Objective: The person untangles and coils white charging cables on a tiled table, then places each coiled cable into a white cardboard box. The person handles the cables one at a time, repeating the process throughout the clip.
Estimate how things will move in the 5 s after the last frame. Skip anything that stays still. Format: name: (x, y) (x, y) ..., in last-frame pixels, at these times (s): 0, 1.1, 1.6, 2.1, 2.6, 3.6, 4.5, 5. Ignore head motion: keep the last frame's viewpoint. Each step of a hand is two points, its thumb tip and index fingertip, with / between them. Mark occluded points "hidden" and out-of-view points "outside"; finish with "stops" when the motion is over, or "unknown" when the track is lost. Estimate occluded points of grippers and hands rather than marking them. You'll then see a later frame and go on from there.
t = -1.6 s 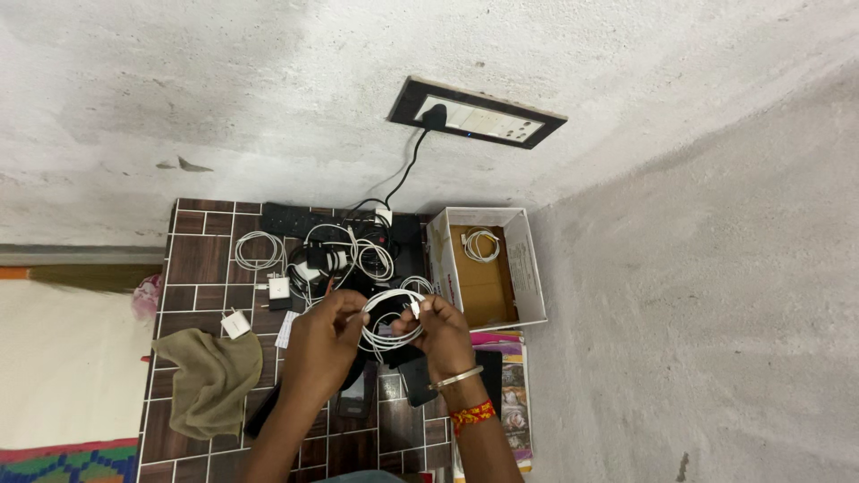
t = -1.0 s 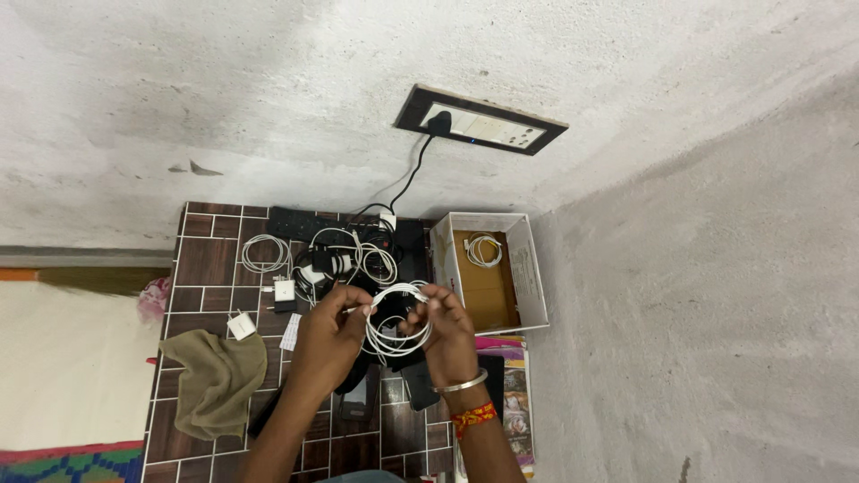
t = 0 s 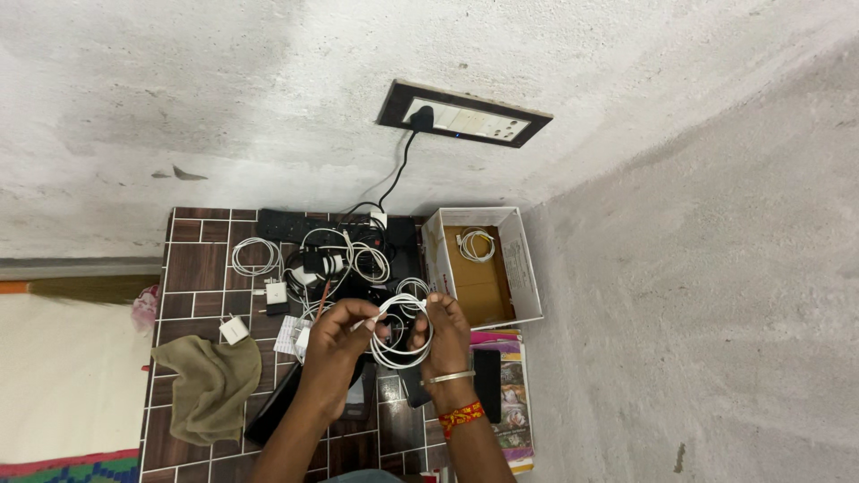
white charging cable: (401, 331) (464, 311) (481, 275) (473, 262) (470, 260) (478, 256) stops
left hand: (375, 325)/(379, 317) (441, 310)/(441, 302) (474, 287)/(468, 266) (475, 273)/(474, 265) (471, 275)/(468, 264) (469, 274)/(467, 257) (403, 320)/(399, 293) (317, 374)/(315, 351)
right hand: (433, 298)/(428, 300) (475, 312)/(485, 313) (482, 293)/(488, 293) (465, 292)/(473, 291) (466, 284)/(470, 276) (477, 287)/(486, 277) (407, 321)/(411, 294) (351, 376)/(355, 355)

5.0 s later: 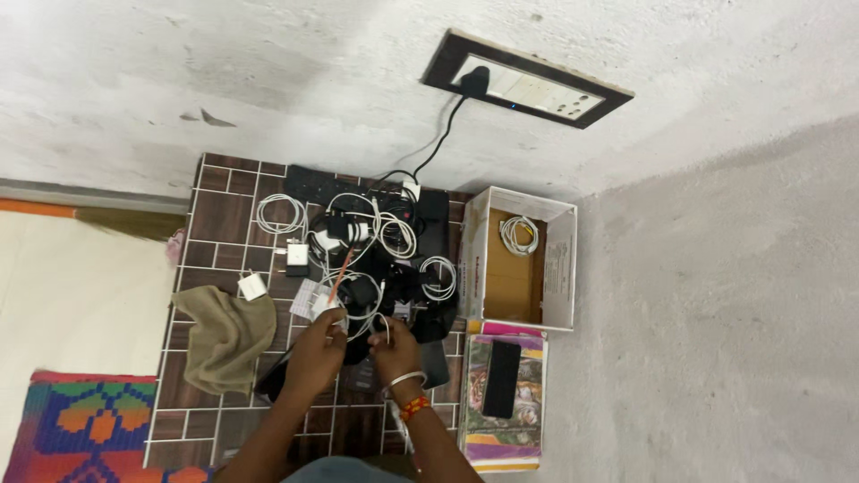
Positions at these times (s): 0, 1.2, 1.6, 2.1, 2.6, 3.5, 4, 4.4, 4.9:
white charging cable: (360, 319) (375, 286) (372, 271) (432, 284) (433, 266) (449, 281) (424, 285) (376, 274) (423, 323)
left hand: (343, 332)/(343, 309) (383, 286)/(397, 287) (378, 292)/(396, 277) (389, 311)/(375, 286) (384, 316)/(390, 303) (386, 327)/(402, 325) (362, 302)/(379, 315) (374, 304)/(380, 244) (404, 331)/(422, 333)
right hand: (375, 338)/(380, 318) (417, 334)/(447, 270) (423, 318)/(422, 297) (453, 301)/(450, 294) (449, 307)/(449, 287) (515, 283)/(502, 279) (490, 274)/(486, 266) (372, 380)/(356, 369) (407, 335)/(419, 303)

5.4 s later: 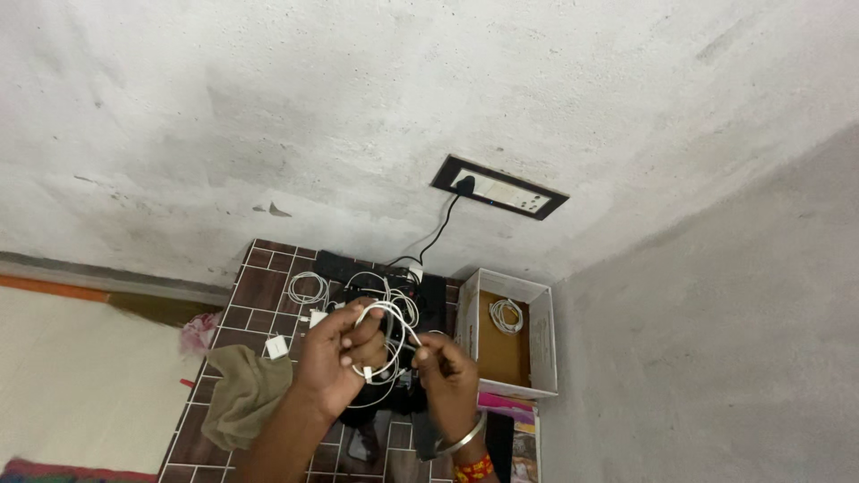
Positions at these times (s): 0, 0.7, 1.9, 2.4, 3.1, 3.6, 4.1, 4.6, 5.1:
white charging cable: (385, 335) (399, 357) (366, 335) (371, 336) (390, 368) (385, 370) (386, 365) (377, 361) (368, 346)
left hand: (358, 309)/(374, 316) (372, 336)/(382, 334) (340, 307)/(351, 312) (346, 316)/(352, 319) (388, 328)/(394, 350) (385, 335)/(404, 325) (379, 326)/(403, 328) (370, 319)/(377, 328) (344, 309)/(359, 312)
right hand: (420, 347)/(415, 338) (431, 333)/(422, 325) (373, 365)/(392, 324) (388, 353)/(398, 327) (402, 356)/(403, 336) (402, 350)/(408, 335) (400, 343)/(404, 337) (390, 352)/(393, 335) (381, 347)/(373, 346)

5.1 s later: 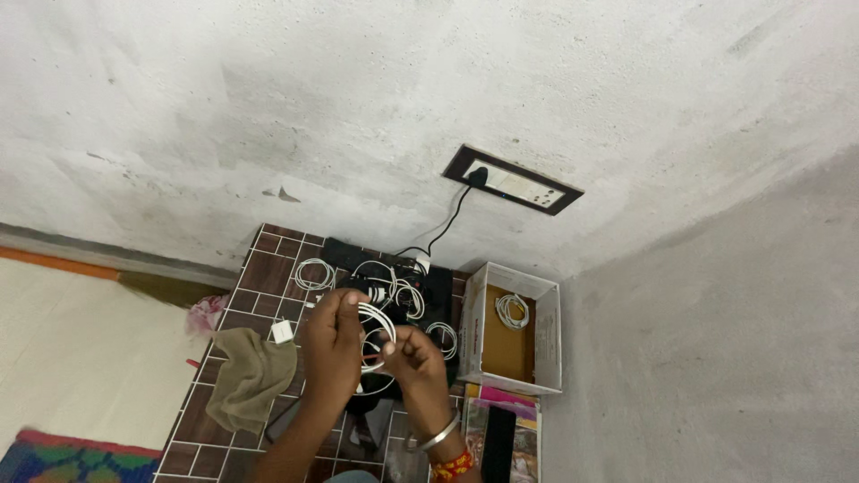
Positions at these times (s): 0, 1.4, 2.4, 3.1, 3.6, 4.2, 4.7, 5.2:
white charging cable: (374, 335) (384, 341) (370, 321) (381, 319) (392, 330) (377, 329) (376, 323) (393, 364)
left hand: (352, 297)/(367, 300) (364, 314)/(381, 320) (336, 273)/(353, 282) (347, 278)/(361, 279) (372, 287)/(378, 293) (318, 293)/(344, 298) (333, 302)/(342, 312) (405, 312)/(408, 327)
right hand: (388, 336)/(379, 335) (408, 332)/(408, 331) (437, 349)/(439, 352) (420, 339)/(442, 301) (407, 349)/(422, 292) (389, 340)/(384, 320) (391, 336)/(389, 326) (413, 339)/(401, 328)

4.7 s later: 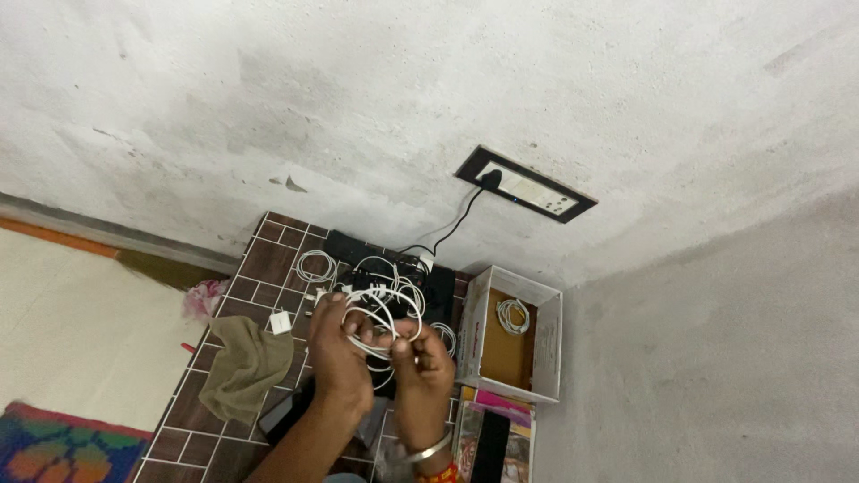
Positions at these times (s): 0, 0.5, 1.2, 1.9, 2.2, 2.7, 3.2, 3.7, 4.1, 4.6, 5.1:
white charging cable: (381, 322) (396, 365) (388, 347) (399, 337) (392, 339) (405, 332) (415, 335) (420, 338) (423, 330) (439, 321) (446, 296)
left hand: (340, 298)/(347, 309) (411, 313)/(413, 328) (362, 290)/(379, 301) (392, 322)/(399, 306) (392, 323)/(400, 299) (403, 306)/(406, 277) (398, 302)/(404, 297) (401, 308)/(419, 296) (412, 314)/(423, 298) (404, 306)/(404, 290) (403, 300)/(387, 284)
right hand: (395, 336)/(393, 326) (418, 341)/(406, 329) (440, 376)/(421, 314) (413, 352)/(416, 323) (407, 352)/(403, 326) (431, 329)/(417, 340) (463, 318)/(446, 335) (452, 317)/(436, 334) (469, 313)/(451, 324) (492, 311)/(476, 319) (505, 305)/(487, 310)

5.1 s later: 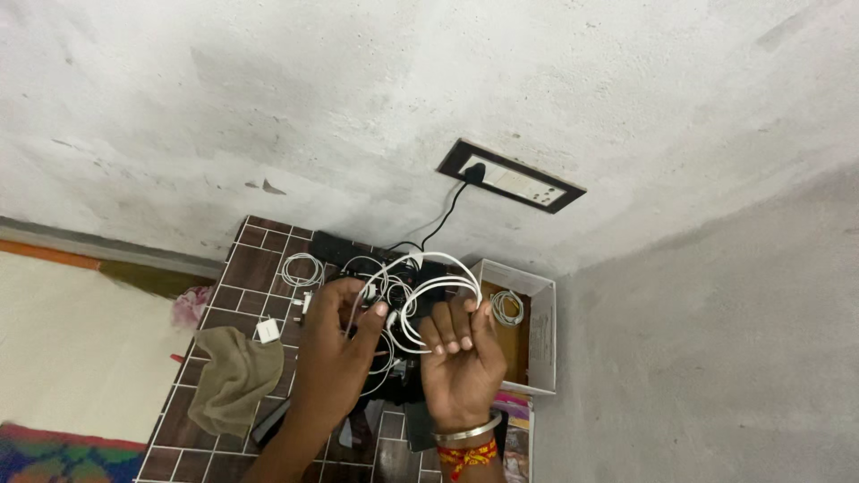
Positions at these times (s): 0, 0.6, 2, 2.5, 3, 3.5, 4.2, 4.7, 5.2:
white charging cable: (429, 298) (423, 290) (413, 294) (408, 307) (415, 324) (404, 330) (406, 335) (400, 339) (396, 341)
left hand: (384, 304)/(368, 288) (391, 309)/(375, 263) (394, 309)/(375, 263) (393, 311)/(382, 279) (397, 316)/(383, 279) (407, 328)/(402, 296) (402, 331)/(407, 311) (398, 339)/(406, 300) (378, 309)/(395, 290)
right hand: (491, 304)/(472, 311) (480, 304)/(458, 311) (457, 302)/(437, 308) (453, 308)/(446, 282) (472, 330)/(503, 310) (408, 325)/(433, 279) (409, 331)/(411, 313) (383, 358)/(385, 329) (382, 339)/(393, 332)

